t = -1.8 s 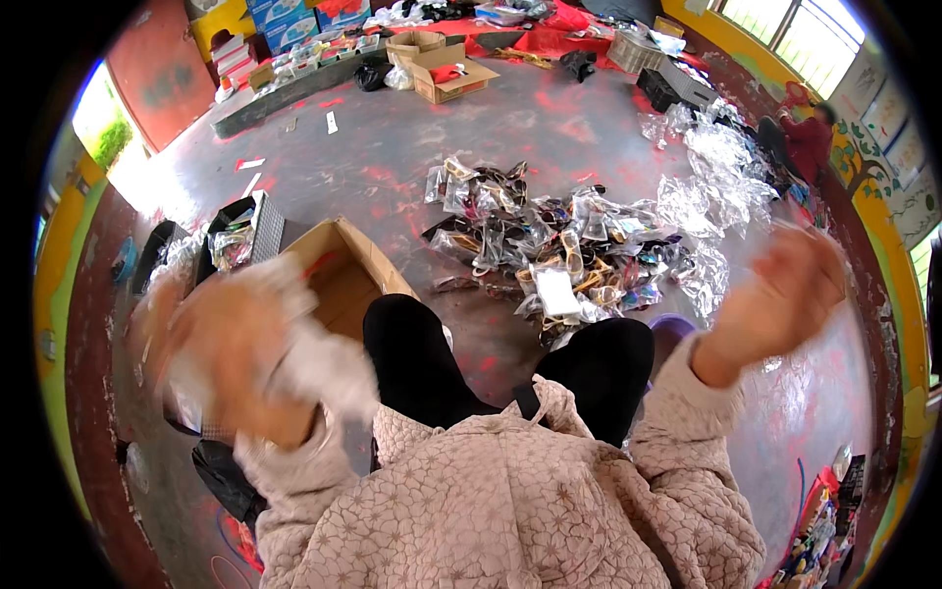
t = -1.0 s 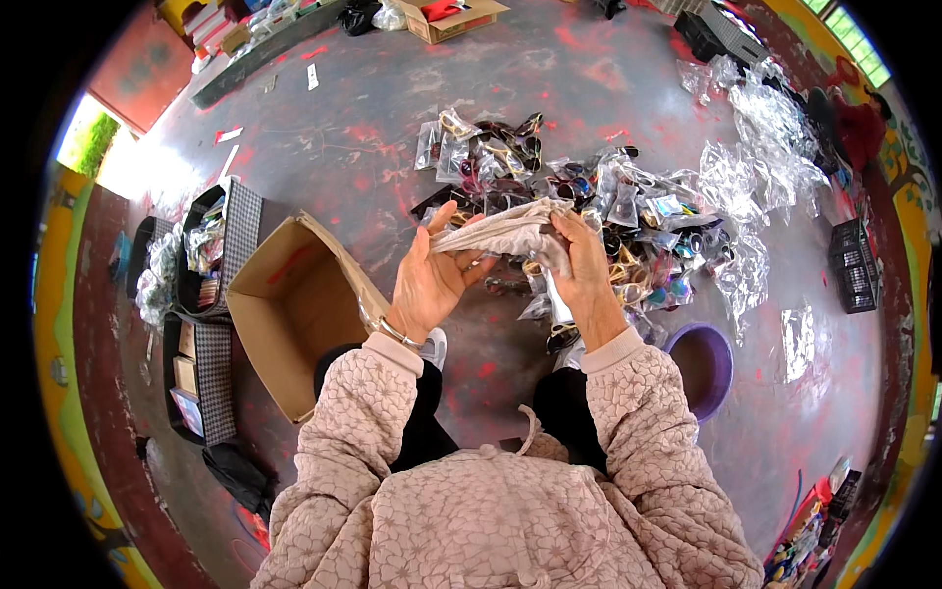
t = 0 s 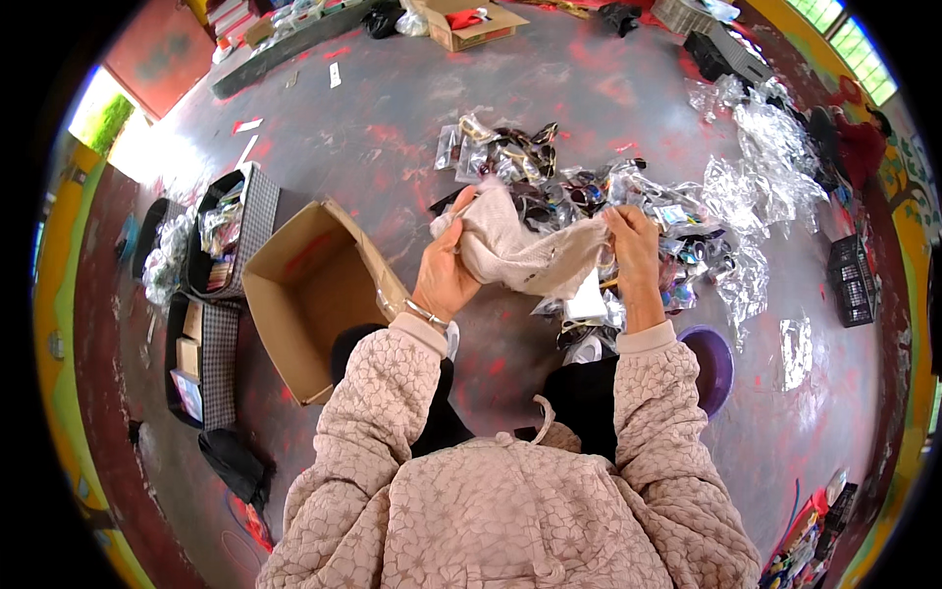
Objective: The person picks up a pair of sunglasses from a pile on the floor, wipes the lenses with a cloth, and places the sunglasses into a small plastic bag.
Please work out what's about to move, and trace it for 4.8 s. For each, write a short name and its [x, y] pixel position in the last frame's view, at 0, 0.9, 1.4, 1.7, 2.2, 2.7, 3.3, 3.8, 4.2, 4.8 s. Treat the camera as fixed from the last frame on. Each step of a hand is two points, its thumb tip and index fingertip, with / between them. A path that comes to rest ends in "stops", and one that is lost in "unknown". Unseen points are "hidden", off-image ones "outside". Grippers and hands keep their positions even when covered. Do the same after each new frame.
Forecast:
beige cloth: [523, 256] [558, 228] [440, 251] [291, 262] hidden hidden hidden hidden hidden hidden
purple plastic basin: [704, 368] [704, 368] [704, 368] [704, 368] [701, 369] [700, 366] [693, 373] [687, 345] [628, 275] [421, 254]
empty cardboard box with red side: [321, 299] [321, 299] [321, 299] [321, 299] [321, 299] [336, 291] [336, 280] [293, 286] [272, 329] [238, 370]
left hand: [458, 216]/[476, 191] [463, 248]/[464, 229] [423, 231]/[434, 218] [260, 251]/[270, 239] [323, 401]/[336, 402] [338, 373]/[347, 376] [336, 355]/[341, 359] [277, 363]/[280, 366] [284, 414]/[288, 415] [268, 467]/[269, 466]
right hand: [605, 210]/[602, 216] [593, 200]/[587, 196] [688, 252]/[672, 233] [670, 427]/[657, 424] [672, 408]/[666, 408] [659, 408]/[658, 410] [649, 423]/[651, 421] [672, 404]/[677, 398] [653, 339]/[655, 338] [486, 284]/[482, 270]

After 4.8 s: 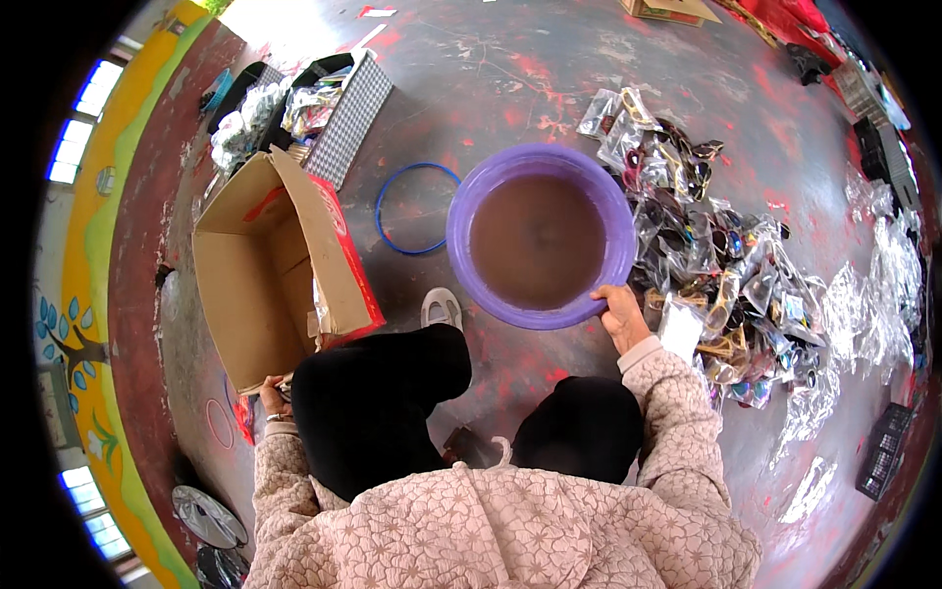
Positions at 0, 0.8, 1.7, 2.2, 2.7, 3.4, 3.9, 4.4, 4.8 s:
beige cloth: hidden hidden [625, 290] [755, 549] [532, 296] [496, 301] [562, 316] [601, 335] [770, 385]
purple plastic basin: [540, 236] [497, 228] [489, 223] stops
empty cardboard box with red side: [280, 268] [275, 266] [877, 294] [779, 476] [748, 491] [727, 510] [742, 507] stops
left hand: [275, 377]/[276, 375] [266, 375]/[271, 373] [710, 206]/[698, 173] [787, 522]/[784, 495] [554, 237]/[571, 218] [493, 261]/[517, 243] [536, 245]/[583, 244] [574, 252]/[630, 288] [579, 285]/[603, 299]
right hand: [593, 292]/[595, 273] [540, 249]/[542, 254] [809, 480]/[824, 412] [755, 553]/[764, 546] [743, 520]/[753, 526] [652, 531]/[661, 527] [763, 493]/[772, 481] [592, 305]/[592, 281] [794, 350]/[783, 364]

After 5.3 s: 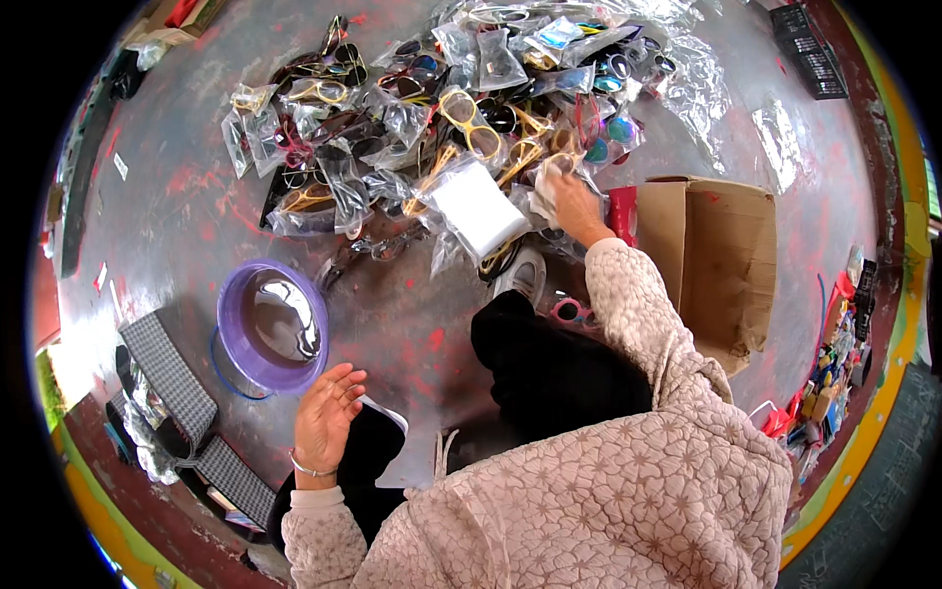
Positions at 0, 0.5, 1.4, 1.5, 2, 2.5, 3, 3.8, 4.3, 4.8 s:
beige cloth: [551, 186] [577, 200] hidden hidden hidden hidden hidden hidden hidden hidden
clear zip bag with white stack inside: [475, 208] [472, 206] [273, 426] [272, 439] [261, 515] [254, 523] [274, 528] [258, 533] [256, 522] [253, 535]
left hand: [329, 385]/[345, 369] [346, 380]/[363, 369] [267, 423]/[271, 350] [256, 417]/[267, 360] [227, 462]/[251, 452] [207, 473]/[231, 457] [197, 467]/[222, 462] [192, 465]/[222, 460] [195, 452]/[211, 443] [198, 470]/[214, 461]
right hand: [558, 193]/[553, 178] [475, 204]/[504, 174] [279, 380]/[303, 311] [270, 400]/[296, 329] [212, 380]/[226, 381] [208, 441]/[231, 438] [190, 438]/[225, 434] [221, 452]/[241, 459] [227, 462]/[231, 450] [228, 454]/[231, 451]

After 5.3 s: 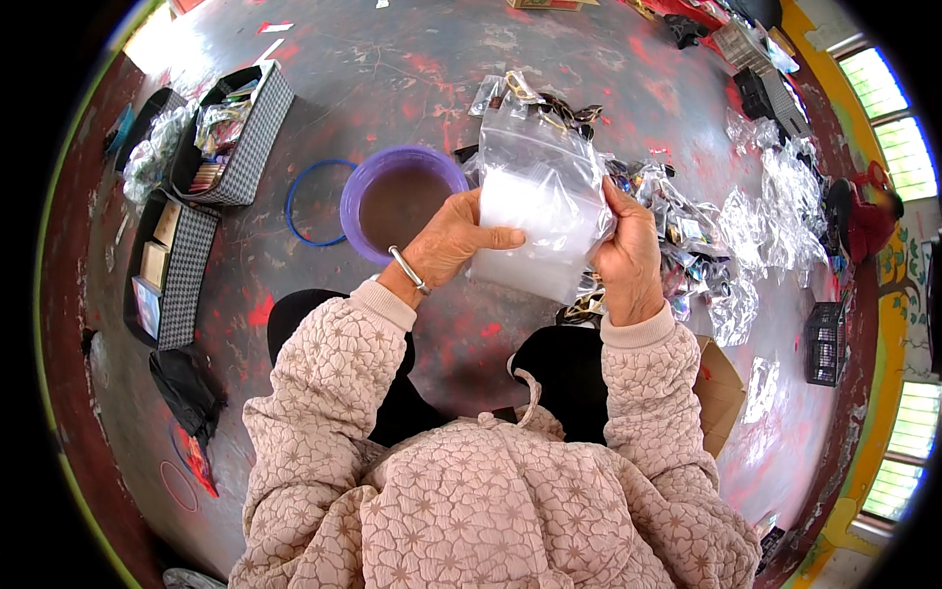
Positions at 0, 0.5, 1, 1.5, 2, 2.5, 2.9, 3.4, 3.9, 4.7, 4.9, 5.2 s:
clear zip bag with white stack inside: [537, 211] [538, 225] [528, 253] [537, 253] [555, 178] [528, 220] [526, 255] [534, 250] [546, 249] [520, 225] [524, 214] [529, 228]
left hand: [524, 238]/[529, 205] [523, 242]/[526, 211] [517, 259]/[518, 235] [498, 213]/[515, 227] [501, 199]/[528, 211] [463, 187]/[512, 195] [504, 208]/[537, 219] [488, 198]/[544, 217] [498, 220]/[503, 219] [501, 222]/[492, 224] [502, 216]/[499, 220] [496, 196]/[503, 210]
right hand: [606, 179]/[584, 168] [629, 170]/[625, 181] [585, 208]/[583, 210] [606, 190]/[599, 196] [559, 200]/[564, 204] [471, 268]/[469, 252] [522, 233]/[553, 179] [548, 198]/[573, 211] [556, 201]/[581, 212] [544, 206]/[547, 203] stops

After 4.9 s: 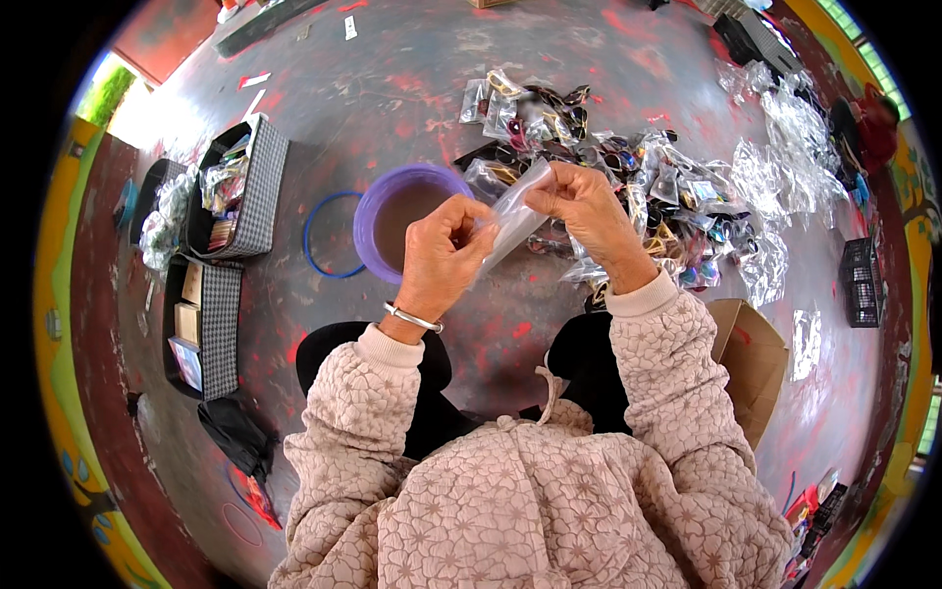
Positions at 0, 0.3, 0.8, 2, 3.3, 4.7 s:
clear zip bag with white stack inside: [512, 218] [519, 231] [509, 239] [517, 259] [504, 264] [497, 243]
left hand: [490, 225]/[488, 228] [478, 207]/[491, 218] [482, 220]/[494, 225] [519, 258]/[502, 257] [493, 221]/[498, 247] [501, 232]/[502, 241]
right hand: [529, 198]/[534, 203] [529, 199]/[539, 201] [530, 196]/[536, 208] [511, 205]/[506, 205] [507, 209]/[510, 230] [495, 216]/[511, 232]

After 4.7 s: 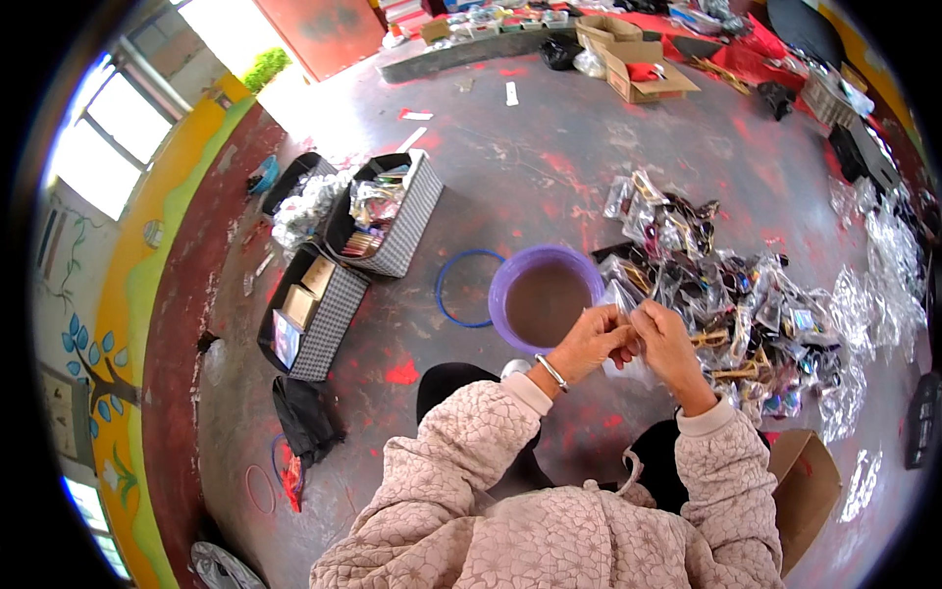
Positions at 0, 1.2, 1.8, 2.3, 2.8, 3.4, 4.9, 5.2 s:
clear zip bag with white stack inside: [627, 336] [638, 354] [642, 345] [639, 339] [639, 352] [648, 326] [690, 358] [680, 330]
left hand: [633, 328]/[632, 336] [629, 330]/[632, 356] [634, 320]/[625, 348] [637, 320]/[632, 348] [634, 321]/[622, 353] [620, 316]/[605, 346] [649, 394]/[661, 362] [642, 361]/[649, 342]
right hand: [631, 313]/[639, 329] [638, 320]/[650, 346] [651, 307]/[660, 334] [641, 317]/[647, 336] [647, 309]/[655, 343] [684, 289]/[680, 306] [731, 283]/[731, 307] [726, 301]/[738, 280]

